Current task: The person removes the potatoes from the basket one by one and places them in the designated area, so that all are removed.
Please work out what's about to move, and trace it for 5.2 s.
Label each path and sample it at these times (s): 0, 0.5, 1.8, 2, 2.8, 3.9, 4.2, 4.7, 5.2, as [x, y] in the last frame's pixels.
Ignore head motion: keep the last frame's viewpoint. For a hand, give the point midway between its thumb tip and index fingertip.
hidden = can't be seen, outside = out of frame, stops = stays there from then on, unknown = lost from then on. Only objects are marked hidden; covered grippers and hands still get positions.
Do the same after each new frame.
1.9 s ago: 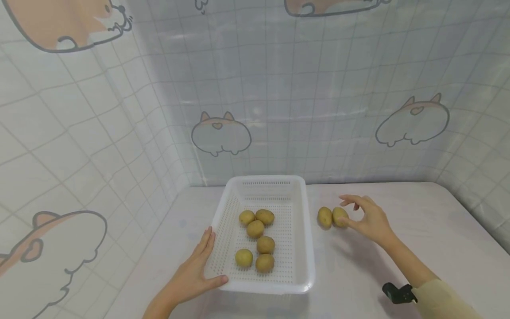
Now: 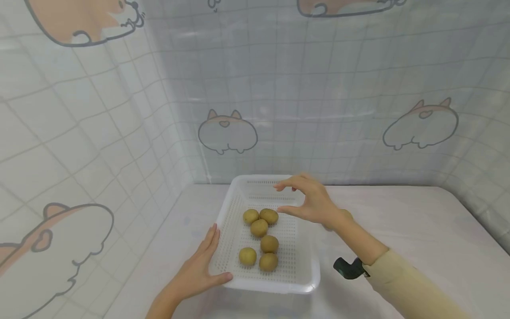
small round yellow potato: [248, 256] [248, 256] [248, 256] [248, 256] [247, 256] [241, 236] [243, 223] [250, 210] [254, 198]
right hand: [271, 201] [248, 201] [225, 240] [225, 244] [238, 261] [232, 240] [235, 228] [240, 213] [247, 203]

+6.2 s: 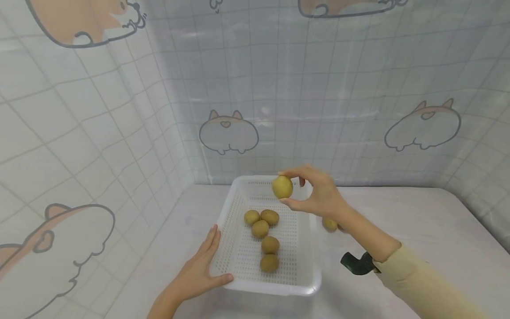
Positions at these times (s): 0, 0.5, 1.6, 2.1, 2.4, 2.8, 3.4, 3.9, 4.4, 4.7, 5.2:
small round yellow potato: [282, 187] [300, 185] [335, 185] [348, 185] [359, 186] [371, 186] [380, 189] [379, 192] [374, 202] [369, 211] [367, 221]
right hand: [276, 189] [294, 187] [330, 188] [345, 187] [356, 188] [367, 188] [377, 191] [376, 195] [369, 204] [364, 212] [361, 223]

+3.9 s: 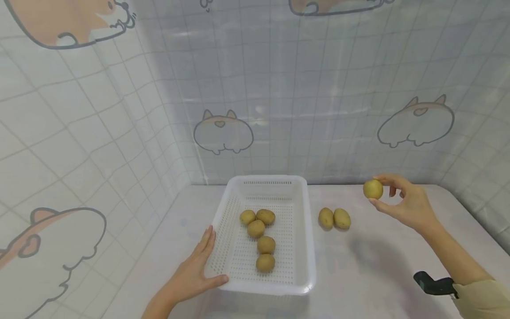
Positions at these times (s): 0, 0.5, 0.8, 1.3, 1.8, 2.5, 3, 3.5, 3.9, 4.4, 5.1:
small round yellow potato: [373, 190] [368, 200] [364, 208] [362, 219] [359, 220] stops
right hand: [371, 192] [364, 202] [359, 210] [357, 221] [353, 222] [358, 218] [353, 208] [338, 200] [330, 199] [314, 199] [293, 200]

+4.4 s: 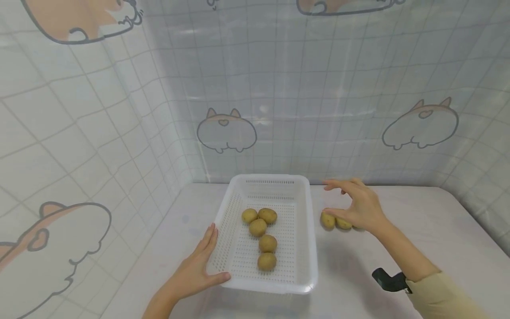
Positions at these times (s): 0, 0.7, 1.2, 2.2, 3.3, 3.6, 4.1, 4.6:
right hand: [317, 199] [296, 200] [279, 201] [239, 202] [239, 215] [241, 222] [248, 228] [251, 232]

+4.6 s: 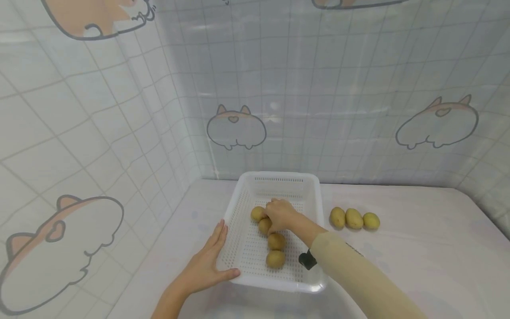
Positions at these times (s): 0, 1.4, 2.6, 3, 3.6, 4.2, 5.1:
brownish oval potato: [265, 225] [259, 224] [256, 190] [264, 186] [281, 182] [296, 180] [331, 179]
right hand: [259, 229] [252, 228] [249, 192] [255, 187] [273, 184] [288, 181] [324, 180]

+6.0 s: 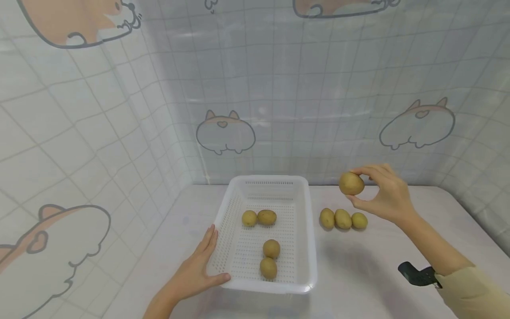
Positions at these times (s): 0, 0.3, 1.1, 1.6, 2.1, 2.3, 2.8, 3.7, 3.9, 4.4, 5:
brownish oval potato: [351, 183] [362, 185] [388, 188] [388, 195] [382, 209] [380, 214] [378, 221] stops
right hand: [347, 184] [359, 186] [384, 189] [385, 199] [378, 212] [375, 218] [373, 224] [380, 206] [374, 205] [352, 196] [324, 190]

